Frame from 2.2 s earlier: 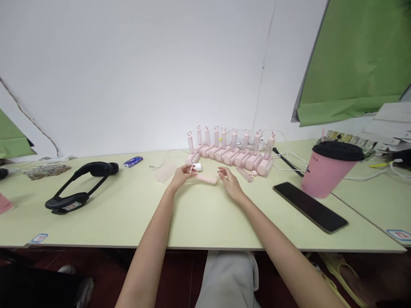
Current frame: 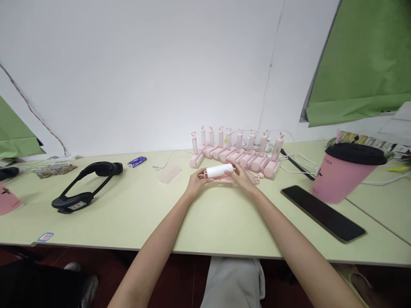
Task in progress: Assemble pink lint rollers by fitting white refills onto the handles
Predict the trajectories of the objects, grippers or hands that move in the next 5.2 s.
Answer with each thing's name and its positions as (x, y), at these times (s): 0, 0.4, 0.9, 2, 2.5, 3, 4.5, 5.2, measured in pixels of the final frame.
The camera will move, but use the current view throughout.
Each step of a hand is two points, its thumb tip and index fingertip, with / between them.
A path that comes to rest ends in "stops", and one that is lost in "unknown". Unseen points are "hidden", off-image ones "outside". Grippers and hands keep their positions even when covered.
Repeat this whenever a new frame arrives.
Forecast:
white lint refill roll: (220, 171) (220, 175) (215, 175) (224, 179) (225, 180) (224, 179) (208, 176) (212, 179)
pink roller head frame: (219, 180) (223, 184) (218, 185) (226, 195) (227, 197) (226, 194) (215, 179) (218, 184)
translucent pink roller handle: (252, 178) (252, 178) (252, 178) (252, 178) (252, 178) (252, 178) (224, 181) (226, 185)
left hand: (214, 180)/(210, 170) (222, 188)/(213, 165) (225, 183)/(216, 164) (233, 187)/(223, 172) (234, 186)/(225, 172) (233, 185)/(215, 165) (215, 172)/(212, 170) (219, 177)/(214, 172)
right hand: (224, 172)/(225, 160) (227, 169)/(223, 163) (221, 172)/(219, 166) (227, 169)/(225, 176) (229, 169)/(226, 175) (235, 164)/(223, 166) (225, 183)/(221, 178) (224, 187)/(227, 184)

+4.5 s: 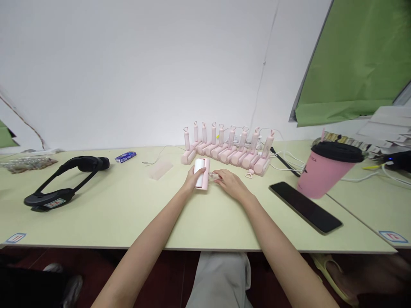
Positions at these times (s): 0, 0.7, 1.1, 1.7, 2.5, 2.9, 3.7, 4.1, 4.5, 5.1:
white lint refill roll: (199, 172) (203, 174) (205, 173) (199, 179) (187, 174) (182, 177) (184, 176) (184, 183) stops
pink roller head frame: (206, 175) (209, 180) (211, 181) (206, 181) (194, 177) (187, 180) (191, 174) (191, 181) stops
translucent pink roller handle: (215, 177) (216, 181) (217, 181) (216, 180) (209, 175) (204, 183) (210, 181) (213, 185) stops
pink heart-loop handle cap: (250, 174) (250, 174) (250, 174) (250, 174) (229, 178) (220, 180) (219, 181) (221, 185) stops
left hand: (206, 167)/(204, 166) (210, 172)/(205, 168) (213, 174)/(206, 168) (211, 179)/(208, 173) (197, 170)/(189, 164) (193, 172)/(187, 161) (207, 181)/(207, 179) (213, 186)/(208, 186) (209, 185)/(210, 188) (211, 184)/(211, 187)
right hand: (216, 179)/(212, 173) (215, 183)/(218, 180) (217, 182)/(219, 183) (214, 179)/(214, 172) (228, 179)/(219, 172) (224, 181)/(217, 182) (220, 182)/(219, 182) (221, 184)/(222, 187) stops

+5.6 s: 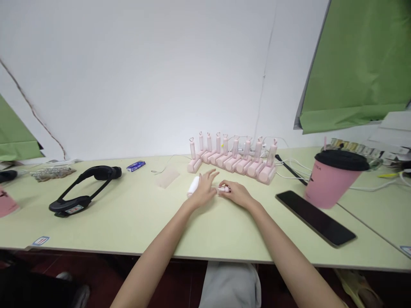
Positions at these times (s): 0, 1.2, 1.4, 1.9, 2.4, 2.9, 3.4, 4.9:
white lint refill roll: (193, 186) (202, 177) (202, 179) hidden hidden hidden hidden hidden
pink roller head frame: (198, 182) (209, 179) (209, 181) (206, 184) (206, 184) (210, 182) (201, 165) (185, 164)
translucent pink roller handle: (217, 189) (221, 181) (221, 182) (218, 185) (219, 182) (222, 174) (195, 153) (182, 152)
pink heart-loop handle cap: (227, 190) (236, 181) (236, 182) (232, 184) (233, 182) (232, 169) (192, 143) (180, 143)
translucent pink roller cover: (168, 178) (193, 178) (194, 181) (198, 185) (199, 183) (205, 184) (203, 169) (188, 167)
pink lint roller: (194, 160) (194, 160) (194, 160) (194, 160) (194, 160) (194, 160) (194, 158) (174, 157)
translucent pink roller handle: (272, 156) (272, 156) (272, 156) (272, 156) (272, 156) (272, 156) (272, 156) (281, 160)
pink heart-loop handle cap: (275, 143) (275, 143) (275, 143) (275, 143) (275, 143) (275, 143) (275, 143) (290, 150)
left hand: (211, 186)/(216, 174) (193, 173)/(196, 177) (193, 173)/(197, 177) (196, 176)/(196, 177) (199, 177)/(196, 172) (210, 193)/(211, 176) (201, 172)/(192, 161) (196, 177)/(195, 170)
right hand: (220, 193)/(220, 189) (229, 183)/(228, 178) (229, 185)/(228, 180) (226, 187)/(225, 182) (225, 185)/(225, 177) (228, 173)/(235, 163) (226, 182)/(225, 173) (265, 177)/(262, 172)

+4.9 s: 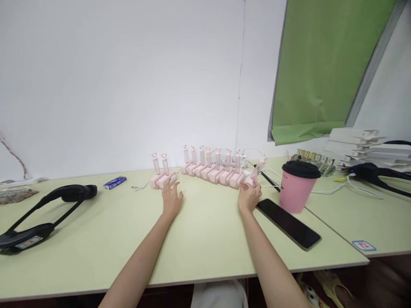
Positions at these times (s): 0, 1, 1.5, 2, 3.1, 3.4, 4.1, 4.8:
translucent pink roller cover: (250, 185) (181, 191) (180, 191) (138, 197) (131, 205) stops
pink roller head frame: (249, 180) (188, 191) (202, 197) (203, 197) (197, 198) (164, 183) hidden hidden
translucent pink roller handle: (257, 170) (197, 182) (210, 197) (211, 198) (205, 197) (225, 190) (200, 205) (203, 210)
pink heart-loop handle cap: (263, 161) (206, 175) (234, 204) (235, 204) (230, 200) hidden hidden (209, 209)
white lint refill roll: hidden hidden (196, 194) (197, 194) (191, 190) (158, 188) (173, 194) (173, 194)
left hand: (180, 191)/(179, 183) (181, 183)/(187, 187) (185, 187)/(177, 182) (139, 200)/(125, 195) (200, 192)/(192, 183) (169, 178)/(162, 174) (189, 193)/(185, 179) (198, 211)/(200, 211)
right hand: (244, 186)/(242, 183) (199, 199)/(193, 189) (215, 199)/(213, 197) (215, 200)/(213, 197) (208, 196)/(209, 197) (221, 191)/(221, 194) (210, 200)/(204, 198) (210, 209)/(210, 211)

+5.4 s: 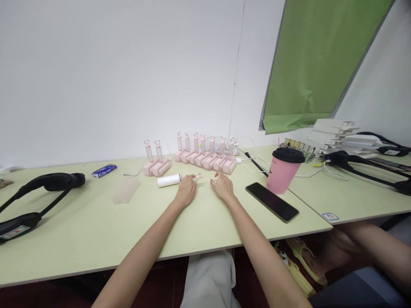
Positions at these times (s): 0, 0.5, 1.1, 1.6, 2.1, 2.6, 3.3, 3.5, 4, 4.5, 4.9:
translucent pink roller handle: (196, 178) (200, 176) (205, 174) stops
pink heart-loop handle cap: (215, 179) (220, 178) (226, 176) stops
white lint refill roll: (168, 181) (168, 181) (196, 183) (198, 183) (197, 184) (197, 186) (197, 182) (195, 180) (195, 184) (206, 195) (200, 188)
left hand: (194, 184)/(195, 178) (192, 175)/(197, 165) (208, 190)/(205, 176) (206, 187)/(202, 177) (204, 187)/(205, 177) (202, 188)/(202, 179) (201, 185)/(200, 177) (200, 183)/(198, 173) (201, 185)/(200, 176) (208, 194)/(206, 184) (209, 193)/(204, 172)
right hand: (213, 180)/(215, 176) (228, 178)/(221, 167) (203, 178)/(201, 172) (202, 179)/(201, 170) (205, 182)/(200, 174) (205, 184)/(197, 176) (203, 179)/(200, 170) (201, 180)/(199, 172) (201, 180)/(197, 175) (219, 174)/(216, 172) (206, 183)/(203, 178)

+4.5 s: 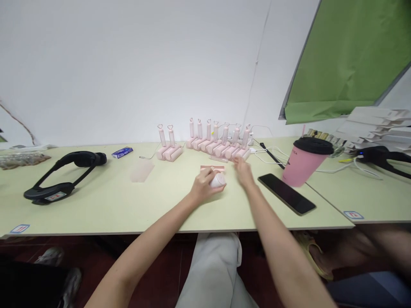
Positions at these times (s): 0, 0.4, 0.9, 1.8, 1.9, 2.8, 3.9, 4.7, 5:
white lint refill roll: (217, 181) (211, 173) (208, 171) (212, 171) (211, 171) (212, 173) (210, 173) (221, 167) (221, 169)
round pink roller end plug: hidden hidden (222, 172) (222, 172) (221, 172) (222, 174) (222, 176) (227, 155) (224, 158)
left hand: (219, 179)/(218, 170) (220, 180)/(216, 159) (204, 177)/(200, 165) (205, 176)/(208, 166) (205, 175)/(208, 166) (205, 175)/(208, 166) (214, 178)/(213, 169) (226, 169)/(218, 153) (225, 169)/(221, 155)
right hand: (232, 162)/(228, 159) (217, 169)/(215, 164) (217, 176)/(216, 167) (216, 178)/(221, 171) (216, 178)/(221, 171) (219, 180)/(221, 170) (223, 180)/(223, 172) (229, 158)/(229, 153) (225, 160)/(226, 155)

